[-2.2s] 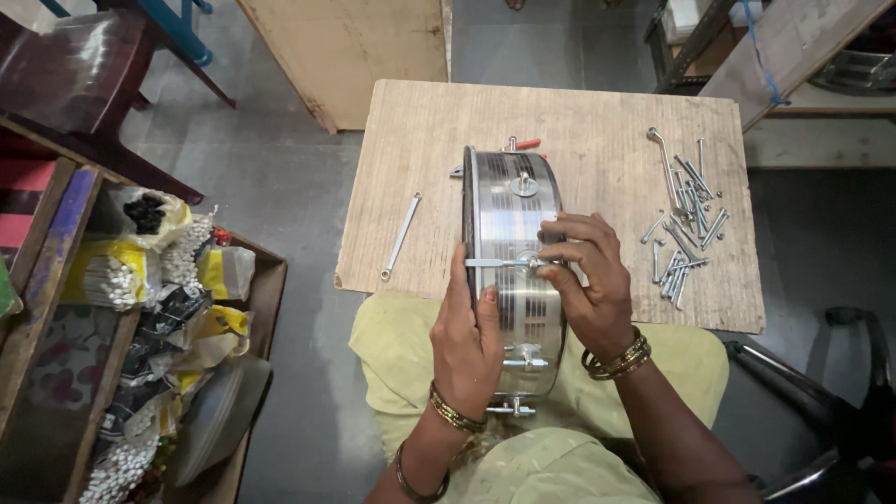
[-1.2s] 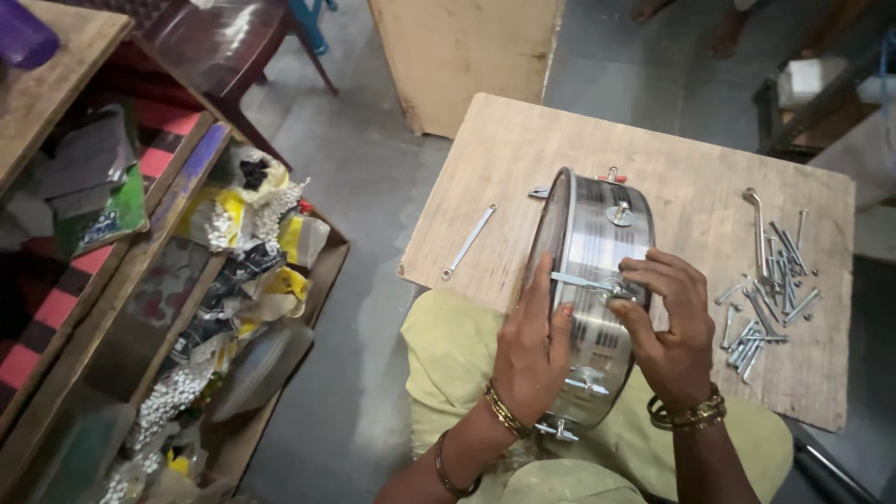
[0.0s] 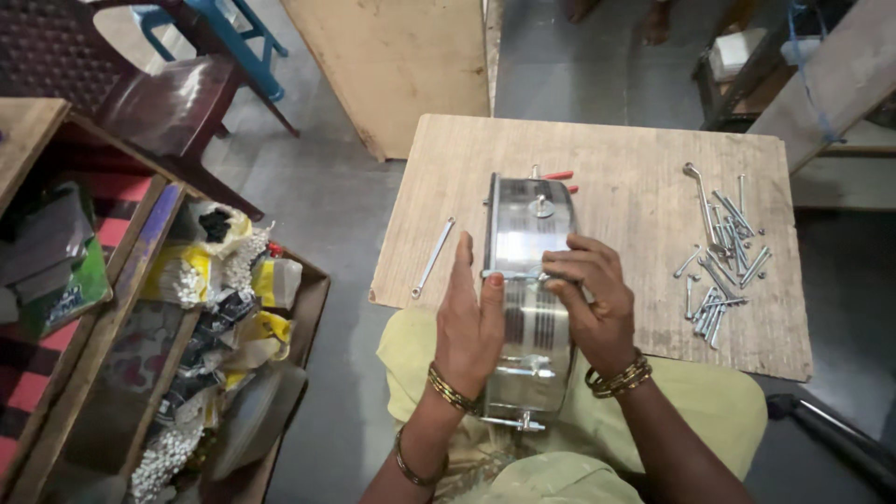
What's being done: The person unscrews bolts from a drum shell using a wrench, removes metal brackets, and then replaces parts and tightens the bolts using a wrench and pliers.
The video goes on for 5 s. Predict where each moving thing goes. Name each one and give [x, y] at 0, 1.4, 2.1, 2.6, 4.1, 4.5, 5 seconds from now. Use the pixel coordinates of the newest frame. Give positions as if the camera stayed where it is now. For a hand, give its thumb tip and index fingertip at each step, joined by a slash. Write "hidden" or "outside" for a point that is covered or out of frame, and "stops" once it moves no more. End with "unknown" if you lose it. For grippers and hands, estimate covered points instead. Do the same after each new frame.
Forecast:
steel drum shell: [529, 301] [537, 306] [511, 302] [532, 280] [549, 282] [555, 292] [524, 250]
metal hook bolt: [518, 276] [533, 357] [533, 357] [533, 357] [533, 357] [533, 357] hidden
metal hook bolt: hidden hidden hidden [687, 300] [587, 280] [564, 287] hidden
left hand: [496, 274]/[463, 231] [487, 262]/[478, 214] [483, 318]/[462, 279] [483, 311]/[463, 276] [526, 302]/[501, 257] [536, 305]/[505, 257] [526, 298]/[496, 255]
right hand: [547, 282]/[547, 269] [572, 335]/[549, 336] [582, 292]/[566, 291] [672, 331]/[670, 326] [623, 284]/[623, 265] [579, 306]/[575, 279] [550, 263]/[544, 239]

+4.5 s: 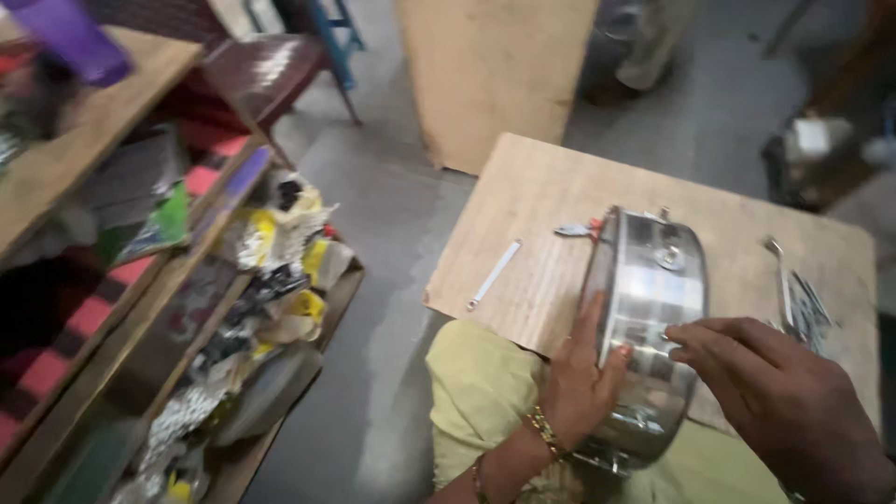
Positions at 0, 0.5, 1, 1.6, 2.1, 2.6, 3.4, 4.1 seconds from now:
steel drum shell: [644, 339] [620, 290] [600, 285] [599, 276] [616, 265] [615, 271] [629, 280] [622, 289]
metal hook bolt: [669, 337] hidden hidden hidden hidden hidden [675, 258] [637, 279]
left hand: [622, 348]/[591, 292] [614, 339]/[583, 289] [613, 335]/[590, 294] [616, 323]/[598, 294] [619, 322]/[613, 308] [622, 328]/[618, 316] [614, 326]/[609, 300] [599, 325]/[589, 295]
right hand: [684, 361]/[683, 332] [631, 307]/[628, 281] [620, 275]/[614, 252] [625, 257]/[608, 247] [631, 259]/[616, 248] [624, 264]/[613, 246] [693, 241]/[697, 241] [653, 267]/[653, 255]

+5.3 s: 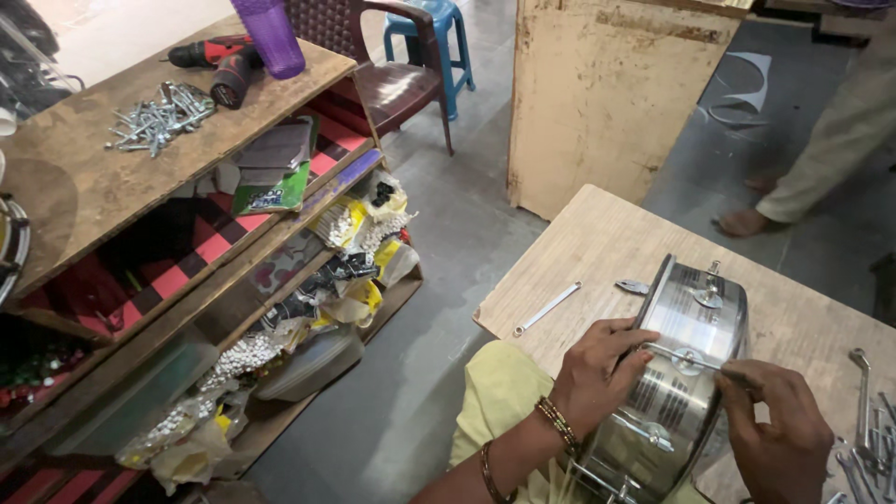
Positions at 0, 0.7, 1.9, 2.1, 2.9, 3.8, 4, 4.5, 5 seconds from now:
steel drum shell: [669, 381] [668, 376] [683, 360] [689, 366] [709, 377] [724, 390] stops
metal hook bolt: [682, 356] [665, 345] [675, 356] [678, 362] [707, 364] [716, 385] stops
left hand: [648, 355]/[652, 331] [631, 333]/[628, 319] [645, 370]/[623, 313] [653, 375]/[630, 312] [686, 373]/[671, 325] [693, 396]/[677, 350] [691, 399]/[677, 357] stops
right hand: [722, 379]/[733, 368] [703, 373]/[716, 363] [714, 392]/[724, 376] [721, 391]/[733, 387] [752, 391]/[764, 388] [773, 415]/[794, 394] [762, 406]/[759, 402] [775, 391]/[811, 365] [758, 404]/[755, 399]

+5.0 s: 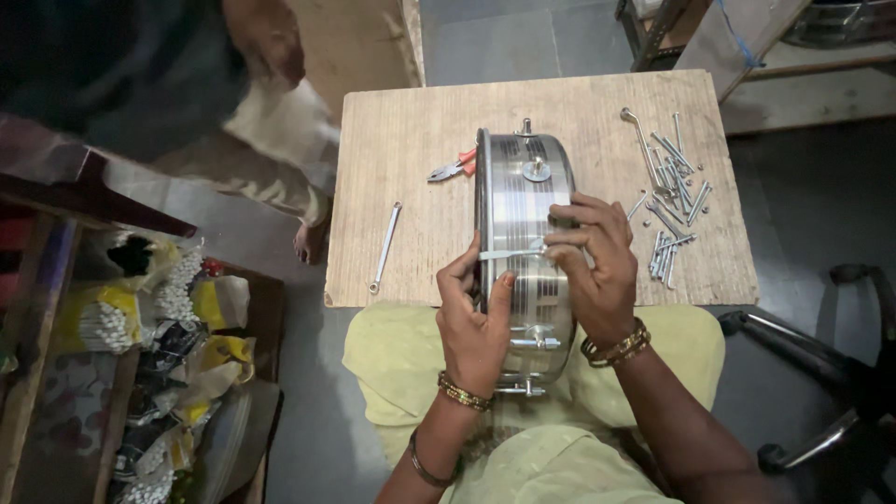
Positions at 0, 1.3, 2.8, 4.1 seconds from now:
right hand: [554, 245]/[550, 241] [556, 254]/[558, 246] [551, 254]/[550, 243] [544, 260]/[547, 240]

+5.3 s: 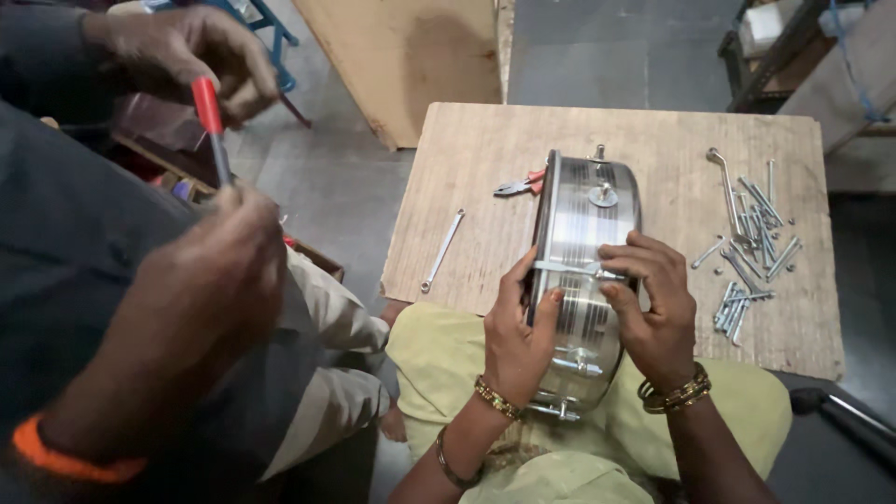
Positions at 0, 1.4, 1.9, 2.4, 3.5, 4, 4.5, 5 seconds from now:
steel drum shell: [582, 283] [530, 299] [530, 289] [519, 265] [549, 263] [553, 264] [559, 271] [549, 272]
metal hook bolt: [571, 269] [539, 344] stops
metal hook bolt: hidden hidden hidden hidden [740, 297] [728, 299] [635, 283] [580, 262]
left hand: [555, 292]/[531, 250] [480, 257]/[472, 224] [480, 267]/[474, 229] [490, 282]/[472, 241] [496, 285]/[475, 244] [507, 271]/[489, 231] [519, 270]/[500, 229] [524, 279]/[500, 234]
right hand: [604, 282]/[610, 267] [589, 338]/[567, 341] [601, 313]/[576, 316] [595, 297]/[575, 298] [759, 309]/[757, 302] [756, 297]/[761, 286] [652, 287]/[675, 276] [580, 269]/[593, 248]

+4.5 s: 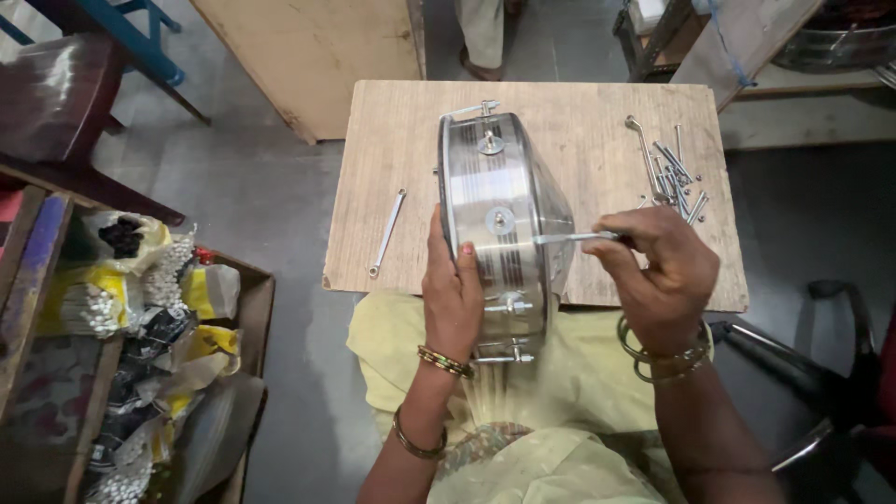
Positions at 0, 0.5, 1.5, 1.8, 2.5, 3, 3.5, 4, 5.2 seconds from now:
metal hook bolt: [574, 237] [521, 224] [505, 220] [506, 227] [533, 225] [488, 237] stops
left hand: [462, 243]/[437, 204] [468, 251]/[439, 209] [465, 250]/[430, 209] [471, 254]/[436, 212] [466, 255]/[434, 213] [470, 262]/[438, 220] [473, 262]/[438, 229] [471, 262]/[429, 219] [473, 262]/[429, 216]
right hand: [590, 238]/[609, 224] [522, 231]/[532, 207] [521, 207]/[521, 191] [503, 197]/[493, 179] [559, 238]/[564, 221] [521, 235]/[525, 217] [527, 231]/[525, 222] [524, 244]/[530, 227] [526, 225]/[523, 217]

